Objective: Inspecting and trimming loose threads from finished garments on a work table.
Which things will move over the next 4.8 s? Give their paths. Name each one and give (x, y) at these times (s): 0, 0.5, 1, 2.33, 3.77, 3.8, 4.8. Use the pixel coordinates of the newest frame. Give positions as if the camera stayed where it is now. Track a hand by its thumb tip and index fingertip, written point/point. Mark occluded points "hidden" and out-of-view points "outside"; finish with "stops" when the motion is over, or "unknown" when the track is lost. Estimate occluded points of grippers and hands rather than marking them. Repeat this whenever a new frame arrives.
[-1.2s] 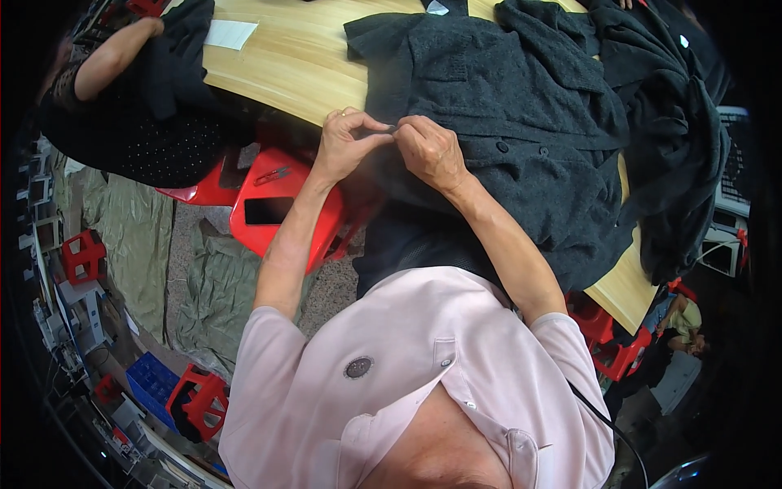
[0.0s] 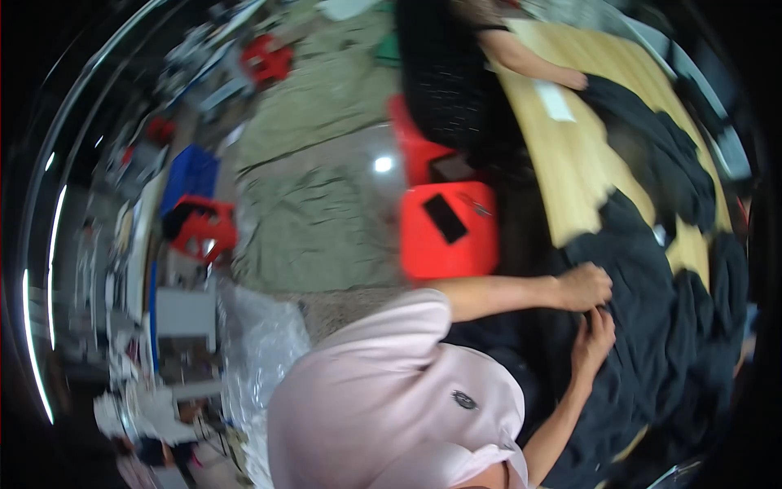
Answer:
dark gray buttoned cardigan: (623, 336) (618, 310) (616, 331) (615, 336) (618, 336) (618, 336) (616, 345)
left hand: (598, 305)/(596, 299) (597, 288)/(600, 287) (584, 294)/(581, 291) (571, 295)/(578, 296) (605, 322)/(605, 318) (605, 323)/(604, 318) (602, 317)/(607, 323)
right hand: (586, 317)/(590, 307) (587, 305)/(593, 292) (583, 307)/(585, 302) (589, 317)/(598, 314) (603, 348)/(603, 347) (602, 348)/(603, 347) (604, 338)/(612, 336)

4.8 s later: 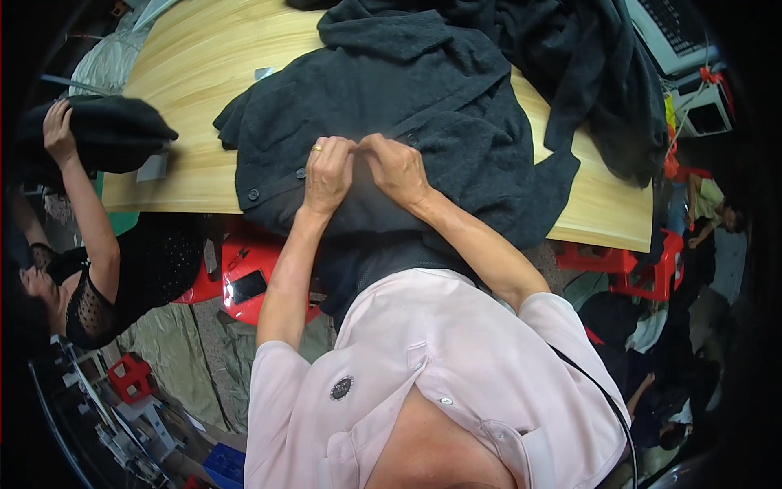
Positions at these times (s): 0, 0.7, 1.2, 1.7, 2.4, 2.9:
left hand: (347, 152)/(354, 147) (397, 130)/(400, 119) (411, 130)/(406, 124) (411, 131)/(409, 129) (418, 151)/(415, 142) (412, 146)/(412, 143)
right hand: (370, 153)/(366, 145) (417, 148)/(418, 137) (419, 143)/(417, 137) (424, 141)/(423, 135) (429, 148)/(431, 145) (428, 144)/(427, 132)

